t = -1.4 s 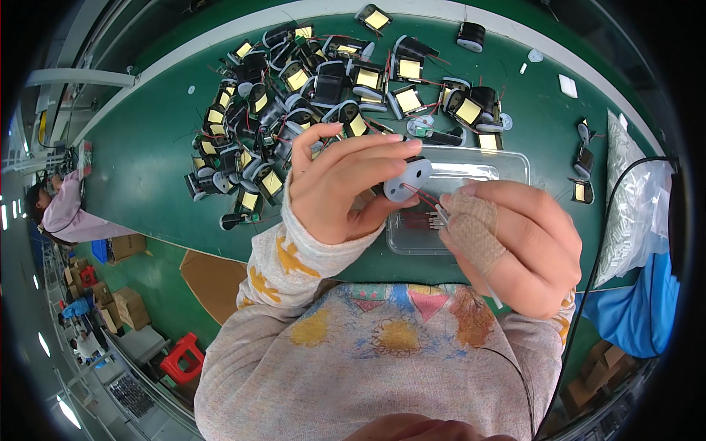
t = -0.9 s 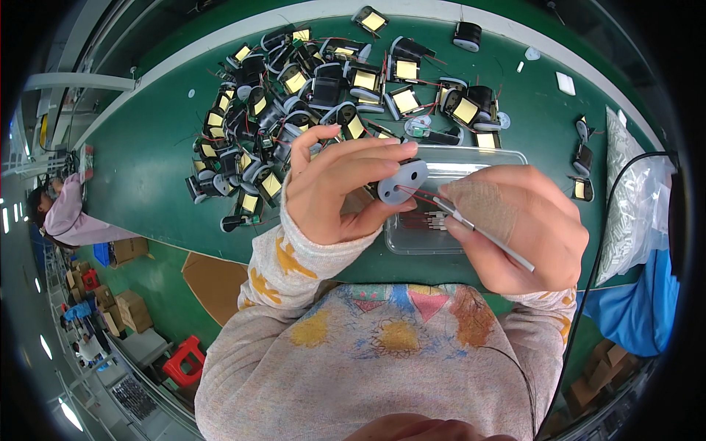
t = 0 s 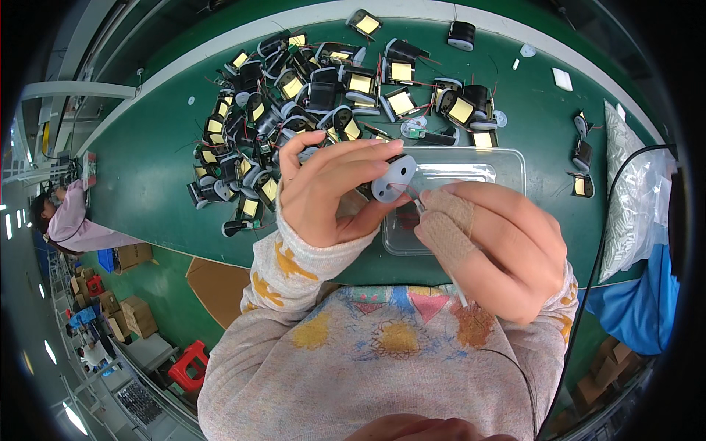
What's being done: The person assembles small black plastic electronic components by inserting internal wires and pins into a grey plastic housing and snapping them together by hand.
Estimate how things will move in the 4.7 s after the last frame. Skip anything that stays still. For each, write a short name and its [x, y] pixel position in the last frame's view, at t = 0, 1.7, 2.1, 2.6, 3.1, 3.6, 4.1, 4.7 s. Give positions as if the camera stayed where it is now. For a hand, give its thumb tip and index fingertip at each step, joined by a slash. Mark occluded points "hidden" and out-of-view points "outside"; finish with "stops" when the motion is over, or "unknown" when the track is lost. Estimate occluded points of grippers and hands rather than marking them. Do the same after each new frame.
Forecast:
black component with grey cap: [392, 178] [400, 142] outside outside outside [543, 11] stops
black component with grey cap: [364, 23] [364, 23] [377, 27] [368, 50] [347, 102] [352, 132] [397, 201] [404, 224]
metal pin with red wires: [438, 245] [446, 134] outside outside [515, 7] [566, 32] stops
metal pin with red wires: hidden hidden [439, 215] [439, 215] [437, 220] hidden hidden [469, 192]
left hand: [397, 192]/[383, 160] [419, 166]/[393, 120] [358, 27]/[366, 16] [389, 5]/outside [349, 106]/[352, 64] [330, 144]/[322, 107] [403, 227]/[391, 181] [409, 251]/[409, 203]
right hand: [441, 231]/[442, 210] [467, 132]/[461, 115] outside [468, 209]/[450, 187] [449, 209]/[433, 189] [446, 212]/[422, 180] [453, 190]/[442, 145] [441, 214]/[433, 172]

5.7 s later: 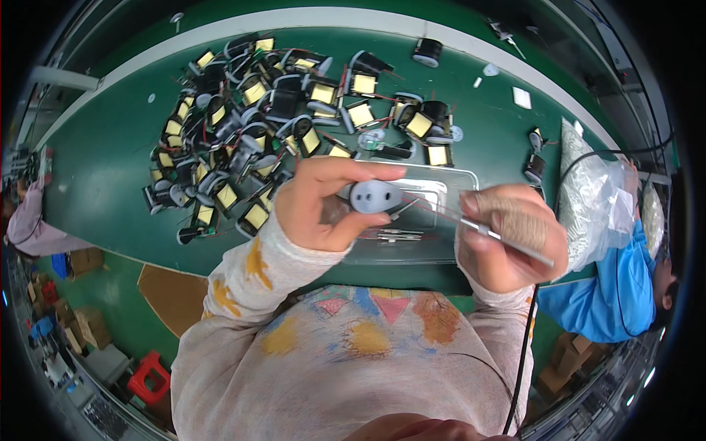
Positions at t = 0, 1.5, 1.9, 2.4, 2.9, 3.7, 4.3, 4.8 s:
black component with grey cap: [374, 196] [379, 208] stops
metal pin with red wires: [494, 236] [450, 264] [444, 261] [456, 246] [454, 255] [441, 266] [456, 255] [450, 263]
left hand: [390, 219]/[364, 164] [381, 210]/[364, 185] [380, 211]/[365, 187] [379, 207]/[372, 185] [377, 206]/[371, 188] [383, 214]/[368, 183] [381, 209]/[369, 185] [377, 212]/[366, 187]
right hand: [452, 229]/[478, 206] [425, 249]/[440, 238] [423, 245]/[434, 235] [422, 245]/[430, 217] [427, 238]/[436, 222] [418, 248]/[426, 236] [424, 240]/[433, 223] [417, 244]/[428, 229]

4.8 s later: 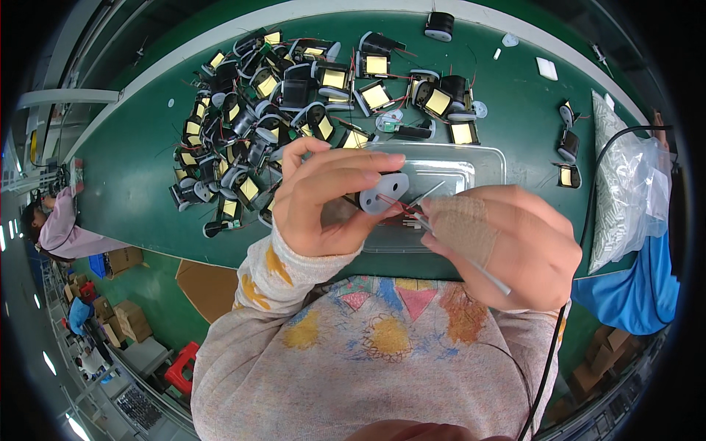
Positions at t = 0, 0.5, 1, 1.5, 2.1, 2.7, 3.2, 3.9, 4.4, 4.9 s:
black component with grey cap: [382, 193] [382, 191] [379, 190] [381, 192] [378, 199] [378, 195] [380, 207] [413, 115] outside outside
black component with grey cap: [378, 42] [378, 42] [378, 42] [378, 42] [378, 42] [378, 42] [378, 42] [378, 42] [383, 47] [347, 45]
metal pin with red wires: [460, 254] [451, 258] [457, 261] [452, 263] [460, 267] [414, 226] [420, 212] [448, 100] outside outside
left hand: [395, 197]/[372, 170] [391, 191]/[374, 170] [390, 192]/[371, 168] [392, 194]/[375, 172] [398, 204]/[366, 177] [397, 199]/[370, 177] [401, 227]/[377, 200] [389, 118]/[383, 77] [376, 46]/[369, 25] [383, 62]/[370, 19]
right hand: [435, 231]/[440, 213] [438, 242]/[437, 216] [438, 232]/[440, 216] [440, 239]/[435, 220] [433, 236]/[439, 221] [437, 265]/[427, 227] [438, 222]/[440, 195] [455, 103]/[449, 89] outside [442, 192]/[425, 185]

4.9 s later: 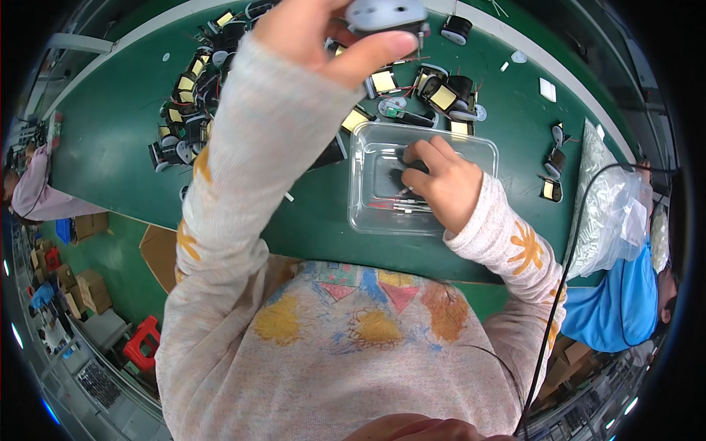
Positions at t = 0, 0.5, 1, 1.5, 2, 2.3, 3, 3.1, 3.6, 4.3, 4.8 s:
black component with grey cap: [386, 20] [382, 170] [394, 165] [393, 146] [400, 167] [397, 167] [392, 166] [393, 165] [396, 169] [383, 185] [433, 41]
metal pin with red wires: [406, 190] [450, 152] [463, 135] [547, 155] [500, 166] [503, 164] [472, 217] [473, 217] [437, 215] [421, 189] [471, 43]
left hand: [416, 44]/[412, 3] [387, 205]/[389, 160] [401, 206]/[411, 160] [396, 170]/[377, 104] [392, 179]/[394, 129] [391, 179]/[388, 131] [390, 166]/[389, 137] [385, 165]/[386, 135] [381, 163]/[389, 134] [395, 195]/[371, 171] [376, 64]/[372, 29]
right hand: [431, 183]/[416, 173] [469, 161]/[463, 122] [436, 155]/[436, 129] [522, 166]/[547, 127] [468, 182]/[495, 145] [469, 176]/[493, 140] [447, 202]/[468, 168] [446, 204]/[466, 171] [425, 192]/[440, 169] [456, 221]/[445, 162] [467, 40]/[466, 32]

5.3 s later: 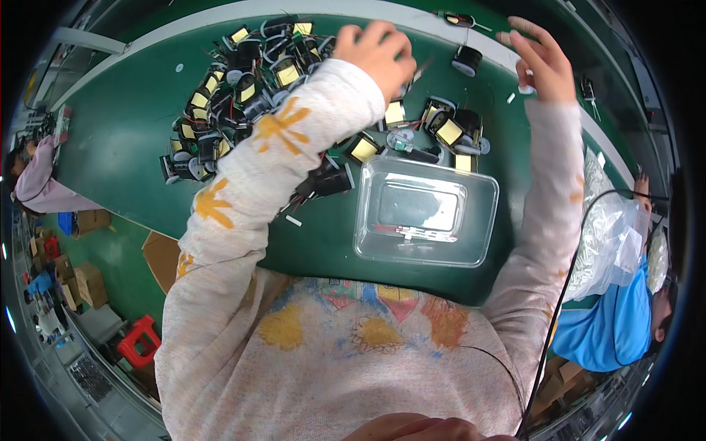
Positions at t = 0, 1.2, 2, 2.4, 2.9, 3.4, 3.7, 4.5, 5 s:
black component with grey cap: [404, 84] [394, 222] [405, 188] [420, 215] [418, 218] [414, 211] [412, 208] stops
metal pin with red wires: [417, 230] [444, 191] [523, 233] [506, 236] [513, 238] [482, 272] [481, 268] [481, 262] [462, 276]
left hand: [389, 80]/[397, 69] [392, 252]/[409, 213] [407, 204]/[409, 153] [416, 223]/[424, 189] [409, 212]/[424, 197] [406, 210]/[423, 189] [404, 209]/[422, 185] [401, 201]/[425, 183] [402, 205]/[417, 184]
right hand: [506, 36]/[504, 21] [455, 234]/[437, 192] [497, 220]/[521, 185] [471, 242]/[501, 216] [473, 241]/[504, 217] [444, 253]/[481, 234] [442, 251]/[479, 233] [444, 247]/[482, 230] [439, 247]/[467, 237]

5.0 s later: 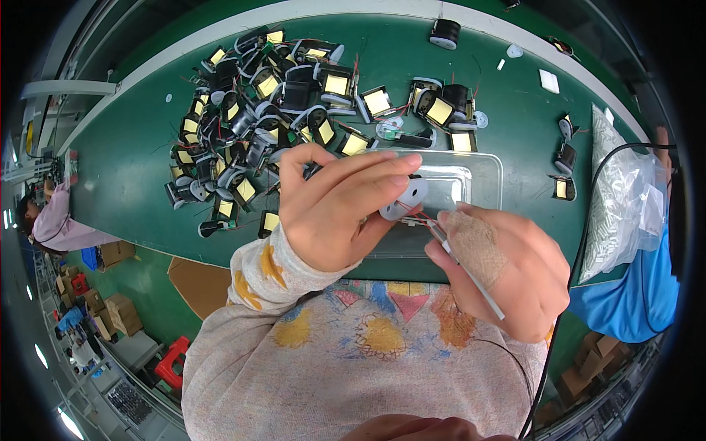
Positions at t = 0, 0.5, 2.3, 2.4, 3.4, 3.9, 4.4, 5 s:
black component with grey cap: [403, 197] [400, 198] [396, 200] [396, 200] [383, 204] [391, 179] outside hidden
black component with grey cap: [376, 103] [376, 103] [376, 103] [376, 103] [376, 103] [376, 103] [376, 103] [338, 103]
metal pin with red wires: [464, 268] [462, 274] [470, 261] [468, 261] [422, 214] [430, 185] outside hidden
left hand: [399, 196]/[400, 170] [401, 202]/[393, 166] [391, 201]/[391, 180] [391, 201]/[392, 179] [401, 229]/[383, 187] [404, 192]/[389, 156] [361, 102]/[369, 91] [357, 118]/[356, 75]
right hand: [439, 237]/[463, 223] [433, 244]/[464, 233] [442, 242]/[459, 219] [441, 239]/[458, 219] [474, 259]/[445, 198] [436, 185]/[432, 165] outside [424, 224]/[413, 204]

